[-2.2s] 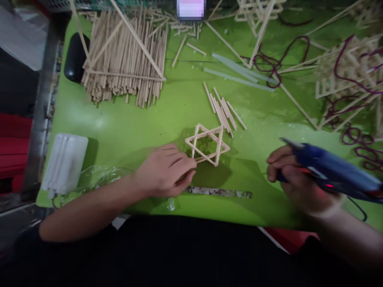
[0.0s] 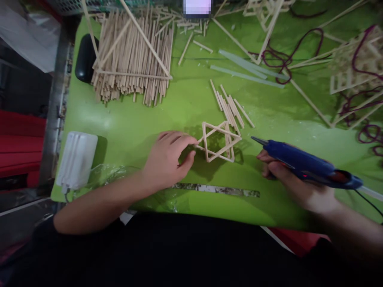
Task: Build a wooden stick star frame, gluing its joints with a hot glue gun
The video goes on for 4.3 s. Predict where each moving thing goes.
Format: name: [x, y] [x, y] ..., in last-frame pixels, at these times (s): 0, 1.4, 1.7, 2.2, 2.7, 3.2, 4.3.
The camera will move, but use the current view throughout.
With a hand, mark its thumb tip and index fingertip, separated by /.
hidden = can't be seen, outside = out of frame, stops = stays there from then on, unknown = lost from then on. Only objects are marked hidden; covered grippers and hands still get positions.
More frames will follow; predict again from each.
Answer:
blue hot glue gun: [299, 162] [281, 160] [280, 160] [281, 160] [280, 159] [281, 159] [289, 175]
left hand: [193, 151]/[199, 148] [199, 155]/[203, 157] [200, 155]/[203, 157] [199, 155]/[203, 157] [201, 155]/[202, 157] [201, 155]/[202, 157] [197, 153]/[201, 154]
right hand: [265, 168]/[263, 157] [255, 165]/[266, 168] [254, 163]/[269, 169] [254, 164]/[272, 171] [258, 161]/[269, 169] [259, 160]/[272, 170] [261, 176]/[259, 175]

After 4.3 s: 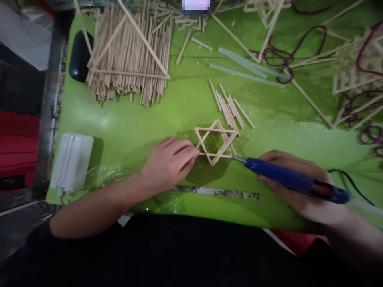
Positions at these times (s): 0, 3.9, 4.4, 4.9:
wooden stick star frame: [216, 142] [216, 144] [220, 154] [221, 155]
left hand: [196, 154]/[199, 156] [205, 167]/[198, 133] [211, 183]/[204, 143] [198, 163]/[205, 137]

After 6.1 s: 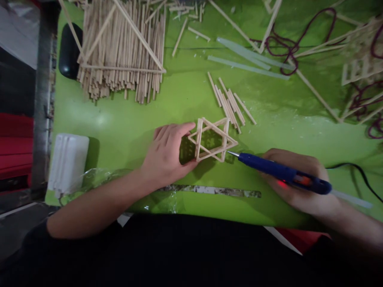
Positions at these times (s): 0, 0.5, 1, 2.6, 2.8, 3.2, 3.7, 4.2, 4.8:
wooden stick star frame: [212, 140] [212, 140] [212, 141] [214, 144] [213, 144] [213, 144] [213, 145] stops
blue hot glue gun: [280, 171] [278, 170] [278, 171] hidden [339, 171] [317, 151] [334, 123] [300, 113] [298, 116]
left hand: [200, 158]/[196, 127] [199, 158]/[197, 127] [200, 159]/[197, 128] [197, 160]/[198, 130] [194, 160]/[200, 131] [198, 163]/[200, 130] [195, 161]/[201, 129] [195, 162]/[205, 132] [198, 162]/[198, 134]

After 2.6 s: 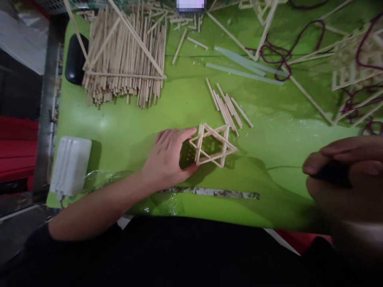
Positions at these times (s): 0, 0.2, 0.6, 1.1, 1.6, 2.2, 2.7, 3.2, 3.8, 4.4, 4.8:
blue hot glue gun: hidden [330, 171] [310, 152] [325, 126] [295, 116] [293, 120] stops
left hand: [196, 162]/[197, 133] [194, 162]/[199, 133] [197, 165]/[199, 133] [194, 162]/[200, 132] [195, 164]/[204, 135] [197, 164]/[197, 136] [197, 165]/[199, 141] [203, 168]/[198, 163] [200, 165]/[198, 165] [200, 165]/[200, 165] [202, 168]/[197, 165]

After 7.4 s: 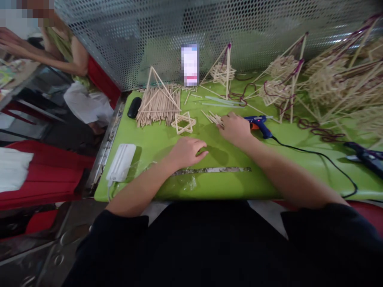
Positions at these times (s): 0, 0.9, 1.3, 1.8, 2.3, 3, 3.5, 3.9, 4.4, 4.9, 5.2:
short wooden stick: hidden hidden hidden [206, 128] [196, 143] [199, 138] [201, 136] [198, 139] [192, 147] [202, 144] [202, 145]
short wooden stick: hidden hidden hidden [208, 127] [215, 130] hidden hidden [255, 126] [230, 134] [214, 138] [215, 143]
short wooden stick: hidden hidden hidden [210, 127] [216, 129] hidden hidden [256, 118] [231, 128] [210, 133] [214, 135]
left hand: [208, 151]/[205, 151] [208, 153]/[207, 154] [208, 153]/[208, 154] [202, 136]/[203, 132] [200, 136]/[201, 127] [205, 139]/[205, 138] [204, 138]/[205, 136] [198, 137]/[204, 140] [198, 135]/[202, 138] [206, 142]/[207, 128] [205, 149]/[203, 141]
right hand: [219, 125]/[223, 124] [220, 122]/[222, 123] [220, 122]/[221, 123] [214, 135]/[218, 140] [219, 137]/[222, 141] unknown

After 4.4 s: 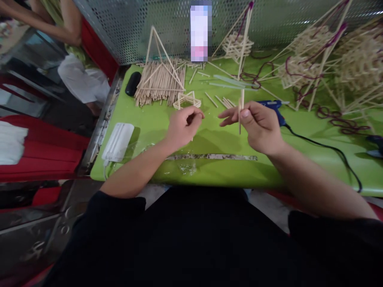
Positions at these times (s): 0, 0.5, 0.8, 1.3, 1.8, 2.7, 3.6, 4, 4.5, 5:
blue hot glue gun: [272, 107] [272, 107] [272, 107] [272, 107] [272, 107] [272, 107] [272, 107] [272, 107] [268, 107] [298, 83]
short wooden stick: [194, 130] [205, 129] stops
short wooden stick: [241, 113] [219, 123] [219, 128] stops
short wooden stick: [242, 105] [215, 116] [219, 119] [214, 140] stops
left hand: [202, 116]/[206, 121] [209, 126]/[211, 111] [208, 134]/[206, 125] [202, 143]/[208, 138] [202, 140]/[205, 139] [202, 136]/[204, 138] [198, 134]/[205, 136] [197, 132]/[205, 136] [197, 132]/[198, 135] [200, 131]/[200, 140]
right hand: [237, 110]/[231, 123] [221, 120]/[221, 125] [222, 121]/[222, 126] [219, 139]/[218, 143] [232, 137]/[224, 137] [229, 134]/[225, 140] [230, 135]/[227, 139] [249, 114]/[261, 112] [263, 120]/[281, 119] [285, 105]/[295, 106]

